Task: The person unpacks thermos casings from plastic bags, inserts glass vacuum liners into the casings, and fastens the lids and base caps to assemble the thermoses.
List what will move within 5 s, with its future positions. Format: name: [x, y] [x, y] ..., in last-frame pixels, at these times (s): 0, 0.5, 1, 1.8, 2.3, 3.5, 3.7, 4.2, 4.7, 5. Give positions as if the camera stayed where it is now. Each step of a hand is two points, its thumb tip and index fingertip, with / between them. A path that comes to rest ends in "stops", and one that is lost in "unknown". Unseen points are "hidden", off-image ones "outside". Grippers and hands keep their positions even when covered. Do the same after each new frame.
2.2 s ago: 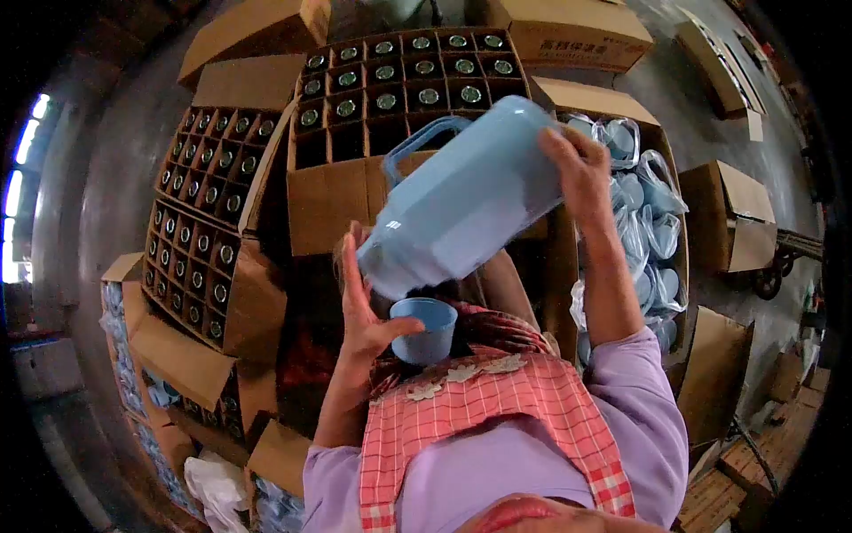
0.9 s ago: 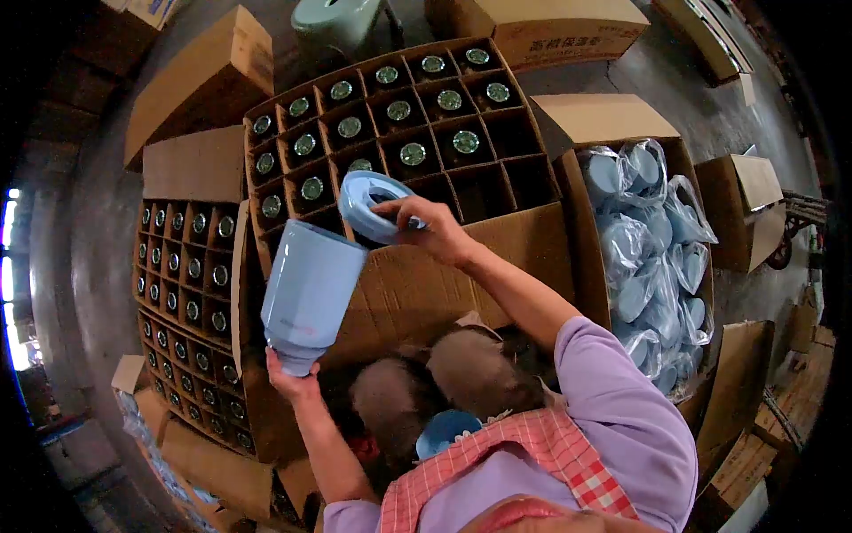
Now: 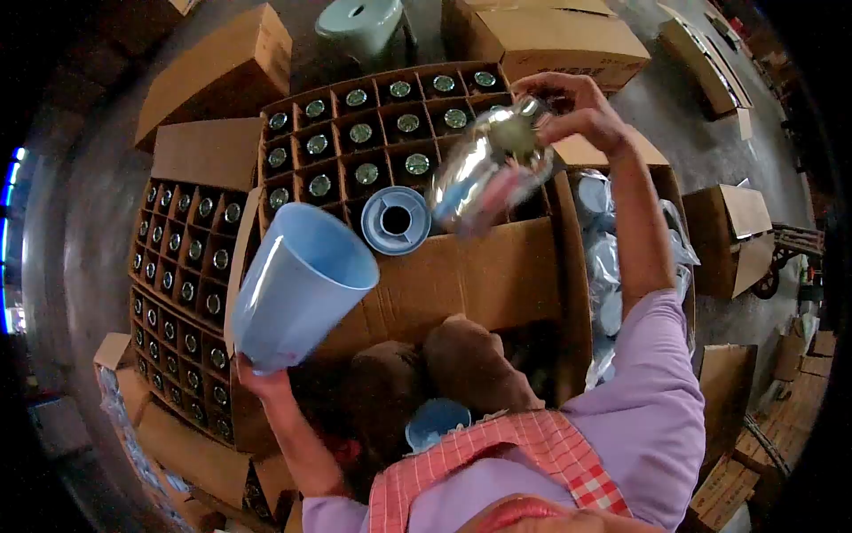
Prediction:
light blue thermos casing: [301, 290] [355, 411] [374, 442] [442, 440] [492, 459] [354, 347] [328, 342] [324, 361] [366, 376] [398, 407]
round blue base cap: [395, 220] [395, 220] [395, 220] [395, 220] [395, 220] [395, 220] [394, 221] [373, 295] [438, 393] [487, 346]
silver glass vacuum liner: [490, 168] [491, 471] [493, 443] [475, 447] [458, 450] hidden hidden [345, 338] hidden hidden
left hand: [235, 351]/[243, 327] [261, 422]/[273, 366] [287, 458]/[291, 401] [361, 514]/[305, 449] outside [285, 387]/[285, 371] [284, 384]/[285, 370] [284, 391]/[286, 373] [310, 411]/[322, 383] [329, 425]/[320, 395]
right hand: [542, 143]/[514, 97] [452, 408]/[456, 373] [545, 410]/[530, 400] [535, 391]/[518, 358] [544, 367]/[503, 354] [391, 269]/[397, 264] [406, 252]/[402, 230] [426, 368]/[404, 305] [486, 468]/[483, 424] [513, 426]/[503, 371]

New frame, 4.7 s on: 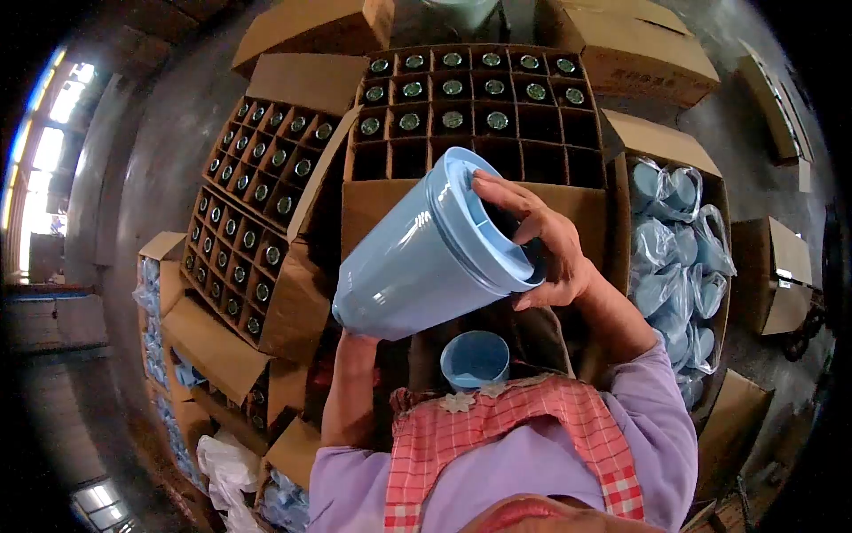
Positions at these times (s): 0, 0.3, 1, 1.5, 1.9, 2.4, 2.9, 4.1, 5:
light blue thermos casing: [419, 260] [449, 256] [483, 265] [490, 260] [485, 247] [487, 267] [520, 291] [455, 301] [418, 295]
light blue cup lid: [475, 361] [475, 361] [475, 361] [475, 361] [475, 361] [475, 361] [475, 361] [512, 378] [444, 353]
round blue base cap: [490, 220] [535, 200] [535, 183] [548, 178] [564, 186] [583, 244] [640, 258] [407, 224] [345, 192]
left hand: [358, 278]/[377, 259] [375, 284]/[375, 258] [403, 298]/[390, 266] [410, 293]/[399, 262] [383, 269]/[384, 249] [401, 280]/[411, 255] [376, 291]/[396, 265] [402, 325]/[408, 312] [389, 297]/[370, 271]
right hand: [518, 303]/[523, 244] [548, 254]/[545, 222] [557, 191]/[547, 195] [578, 177]/[565, 200] [592, 229]/[560, 217] [594, 279]/[597, 244] [627, 262]/[636, 240] [531, 414]/[545, 361] [595, 293]/[588, 286]

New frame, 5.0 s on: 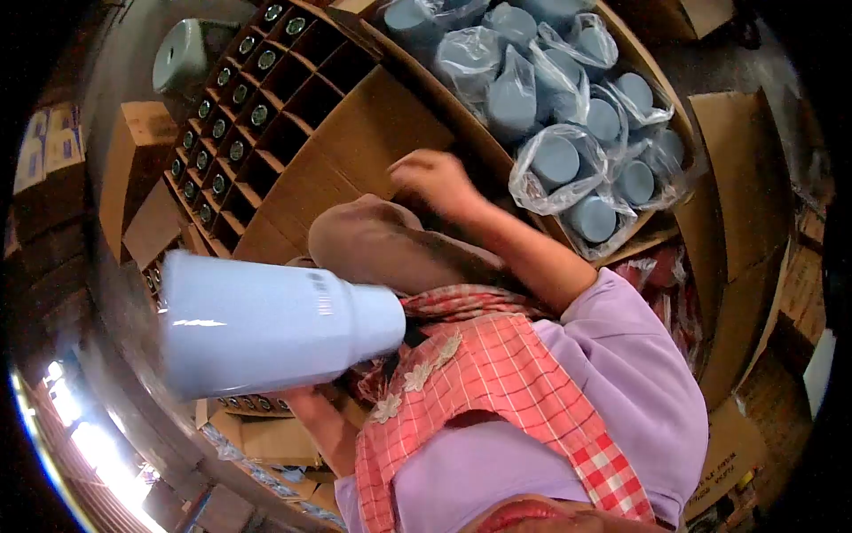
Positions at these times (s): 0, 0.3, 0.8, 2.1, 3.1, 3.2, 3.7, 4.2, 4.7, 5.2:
light blue thermos casing: [273, 326] [328, 330] [339, 307] [315, 314] [393, 289] [403, 257] outside outside outside outside
light blue cup lid: [378, 321] [416, 342] hidden hidden hidden hidden outside outside outside outside
round blue base cap: [173, 324] [253, 313] [270, 294] [230, 314] hidden hidden hidden hidden hidden hidden
clear plastic bag: hidden hidden [346, 186] [286, 310] [383, 273] [397, 243] outside outside outside outside
left hand: [244, 355]/[234, 344] [292, 347]/[287, 335] [309, 203]/[301, 164] [313, 365]/[319, 352] [303, 410]/[295, 381] [280, 389]/[273, 359] [238, 161]/[237, 159] [294, 135]/[292, 131] [301, 149]/[302, 143] [293, 163]/[295, 159]
right hand: [406, 178]/[401, 175] [441, 188]/[444, 186] [296, 154]/[291, 155] [411, 329]/[404, 333] [335, 247]/[323, 243] [345, 209]/[333, 203] outside outside outside [457, 0]/outside

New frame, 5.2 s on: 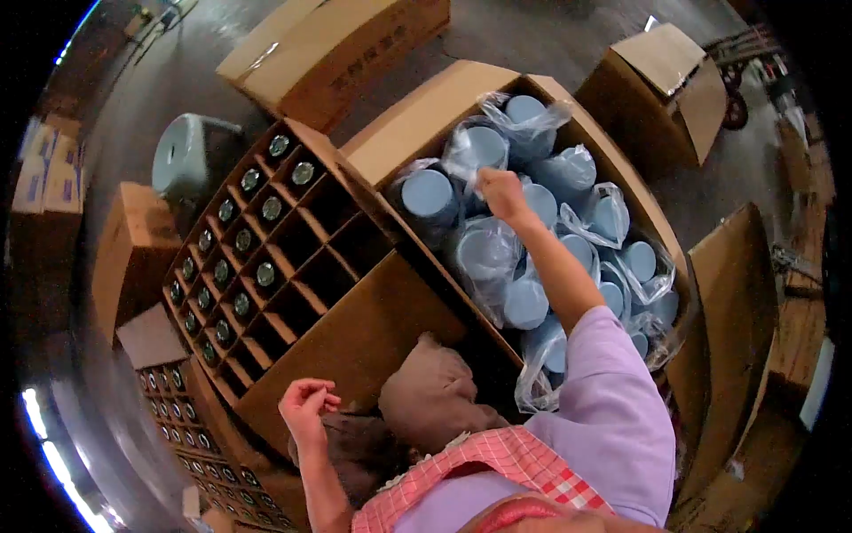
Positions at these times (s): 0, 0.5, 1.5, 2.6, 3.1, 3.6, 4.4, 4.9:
light blue thermos casing: [478, 156] [383, 393] [364, 505] [334, 517] [264, 513] [252, 459] [244, 418] [241, 435]
light blue cup lid: [482, 148] [358, 362] hidden [405, 481] [409, 475] stops
round blue base cap: hidden hidden [309, 474] [307, 492] [243, 510] [252, 410] [260, 347] [260, 347]
silver glass vacuum liner: [265, 273] [265, 273] [265, 273] [265, 273] [265, 273] [265, 273] [264, 278] [211, 380]
clear plastic bag: [474, 157] [357, 434] [336, 517] hidden hidden hidden hidden hidden
left hand: [319, 388]/[321, 384] [338, 402]/[363, 386] [288, 524]/[287, 497] outside outside/[256, 516] [253, 508]/[235, 490] [234, 469]/[236, 453] [232, 488]/[230, 470]
right hand: [482, 182]/[481, 180] outside outside/[264, 530] [310, 532]/[305, 499] outside/[244, 526] [236, 420]/[232, 402] [267, 284]/[251, 273] [185, 373]/[158, 343]

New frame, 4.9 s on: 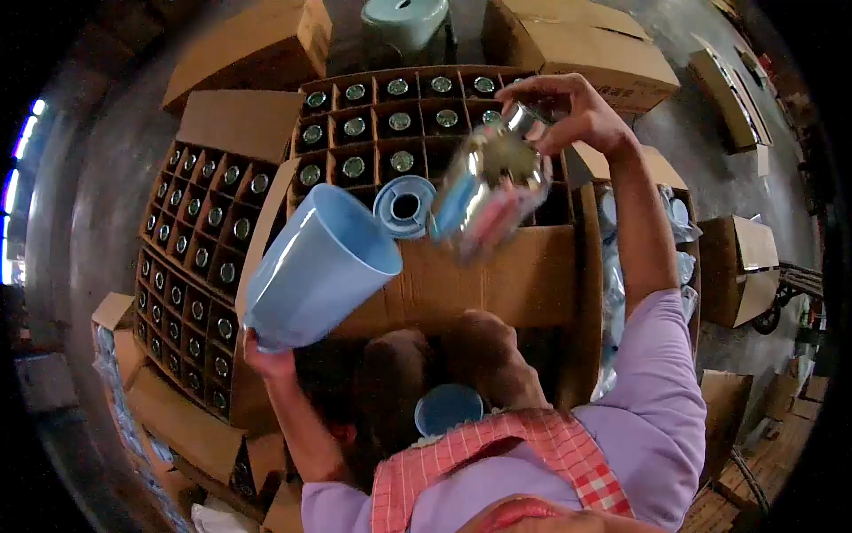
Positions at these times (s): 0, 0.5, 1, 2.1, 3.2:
light blue thermos casing: [317, 273] [358, 399] [397, 445] [529, 423] [361, 345]
silver glass vacuum liner: [490, 184] [492, 479] [456, 469] [474, 444] hidden
left hand: [247, 327]/[256, 304] [270, 408]/[280, 351] [295, 424]/[328, 375] outside [297, 393]/[302, 369]
right hand: [538, 155]/[500, 104] [454, 393]/[464, 369] [463, 396]/[470, 386] [597, 361]/[562, 331] [437, 257]/[447, 254]

